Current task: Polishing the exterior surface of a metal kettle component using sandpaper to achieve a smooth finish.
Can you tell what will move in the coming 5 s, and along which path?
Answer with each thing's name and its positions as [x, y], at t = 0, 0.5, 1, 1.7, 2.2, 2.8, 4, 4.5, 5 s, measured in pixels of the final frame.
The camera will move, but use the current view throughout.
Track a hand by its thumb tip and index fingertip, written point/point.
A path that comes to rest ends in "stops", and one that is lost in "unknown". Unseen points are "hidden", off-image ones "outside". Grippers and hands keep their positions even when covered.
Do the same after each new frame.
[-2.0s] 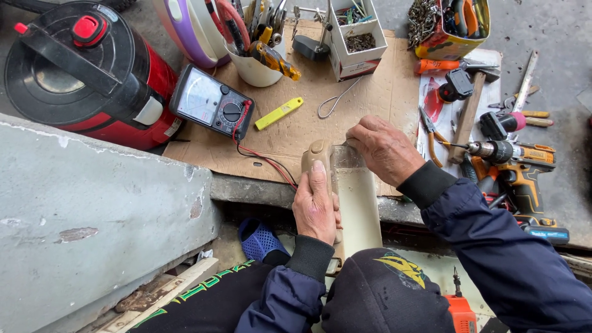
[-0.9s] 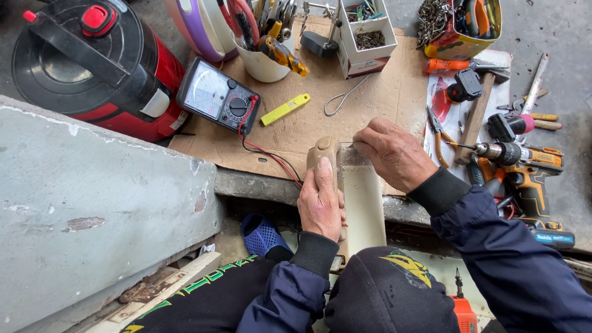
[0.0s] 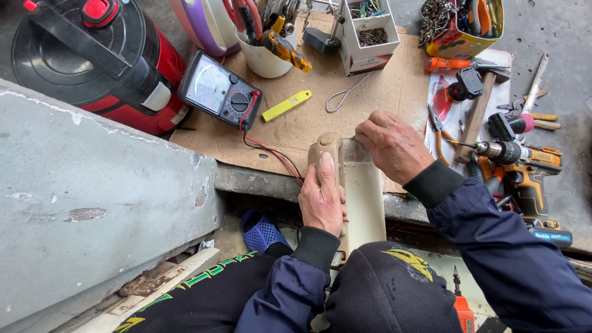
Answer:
small metal scraper blade: [352, 139] [352, 146] [351, 140] [351, 157] [346, 139] [344, 144] [348, 155] [348, 141] [349, 143]
right hand: [356, 135]/[361, 138] [355, 143]/[360, 146] [357, 137]/[360, 140] [358, 156]/[358, 158] [351, 135]/[359, 141] [354, 142]/[357, 148] [358, 153]/[362, 160] [356, 138]/[359, 148] [359, 142]/[356, 146]

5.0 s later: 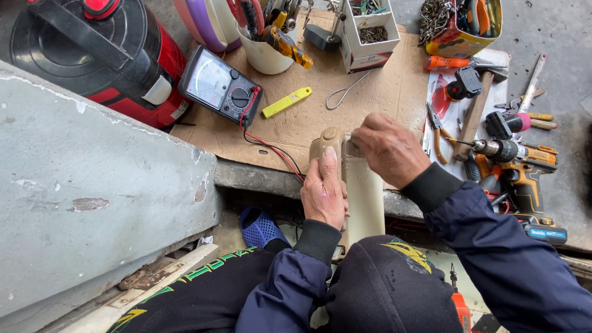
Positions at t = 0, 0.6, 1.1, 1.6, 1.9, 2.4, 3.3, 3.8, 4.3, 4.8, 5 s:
cream and tan electric kettle: [354, 191] [355, 191] [353, 191] [356, 192] [356, 190] [354, 192] [354, 192] [353, 192] [356, 200] [337, 125] [340, 116]
small metal scraper blade: [350, 141] [353, 135] [351, 138] [350, 155] [349, 153] [348, 137] [384, 166] [406, 183] [421, 222] [402, 208] [410, 215]
left hand: [330, 150]/[343, 173] [331, 150]/[343, 173] [329, 150]/[341, 174] [331, 149]/[343, 174] [332, 149]/[343, 175] [330, 150]/[342, 174] [328, 151]/[337, 171] [330, 150]/[340, 174] [335, 146]/[343, 158] [409, 133]/[382, 128] [407, 124]/[378, 113]
right hand: [360, 139]/[357, 143] [360, 133]/[360, 138] [358, 137]/[358, 143] [362, 151]/[365, 159] [357, 150]/[363, 159] [354, 133]/[362, 139] [357, 158]/[363, 165] [403, 172]/[404, 178] [428, 220]/[431, 214] [414, 203]/[409, 200] [422, 203]/[418, 203]

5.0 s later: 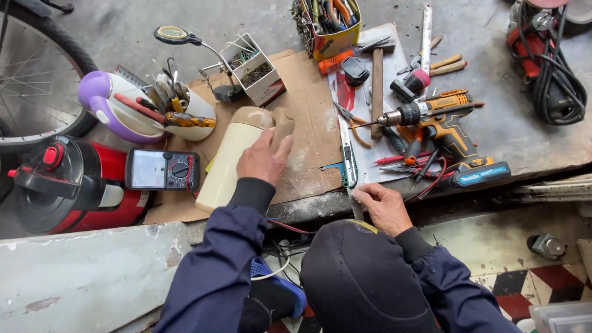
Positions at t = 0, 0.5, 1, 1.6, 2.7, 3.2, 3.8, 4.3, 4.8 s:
cream and tan electric kettle: [237, 157] [253, 169] [271, 179] [246, 191] [258, 199] [253, 200] [239, 207] stops
small metal scraper blade: [356, 207] [358, 200] [413, 177] [329, 142] [293, 144] [318, 153] [310, 147] [264, 166] [262, 168]
left hand: [291, 139]/[276, 137] [313, 153]/[298, 149] [328, 168]/[315, 166] [216, 152]/[228, 166] [217, 162]/[237, 171] [215, 166]/[217, 178] [226, 162]/[223, 165] [233, 169]/[233, 175] [237, 170]/[235, 174]
right hand: [354, 194]/[353, 194] [361, 194]/[360, 193] [416, 167]/[416, 155] [329, 130]/[327, 116] [240, 171]/[243, 149] [329, 158]/[330, 142] [316, 156]/[321, 153] [277, 173]/[271, 167] [279, 173]/[268, 168]

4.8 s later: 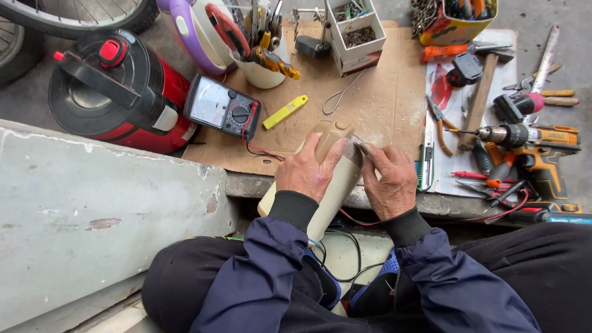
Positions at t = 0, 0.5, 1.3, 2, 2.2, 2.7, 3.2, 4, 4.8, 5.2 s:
small metal scraper blade: [359, 145] [360, 159] [363, 156] [356, 159] [364, 142] [364, 141] [361, 151] [355, 160] [355, 153] [360, 154]
right hand: [369, 156]/[363, 147] [367, 160]/[360, 157] [367, 159]/[363, 157] [361, 161]/[358, 161] [371, 148]/[369, 147] [372, 153]/[368, 152] [367, 156]/[364, 153] [361, 164]/[358, 163] [363, 155]/[358, 153] [366, 156]/[360, 153]

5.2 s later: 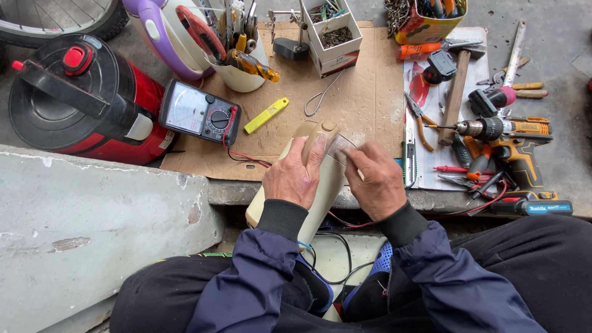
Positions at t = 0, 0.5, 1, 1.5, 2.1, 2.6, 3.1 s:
small metal scraper blade: [343, 153] [346, 139] [343, 140] [343, 137] [343, 138] [343, 138] [366, 148]
left hand: [322, 140]/[310, 147] [320, 140]/[308, 146] [322, 141]/[310, 147] [320, 139]/[309, 146] [323, 140]/[310, 147] [321, 141]/[308, 148] [306, 121]/[294, 132]
right hand: [349, 155]/[343, 152] [352, 144]/[347, 140] [350, 142]/[345, 143] [351, 141]/[347, 141] [356, 142]/[348, 142] [355, 145]/[350, 145] [367, 151]/[364, 146]

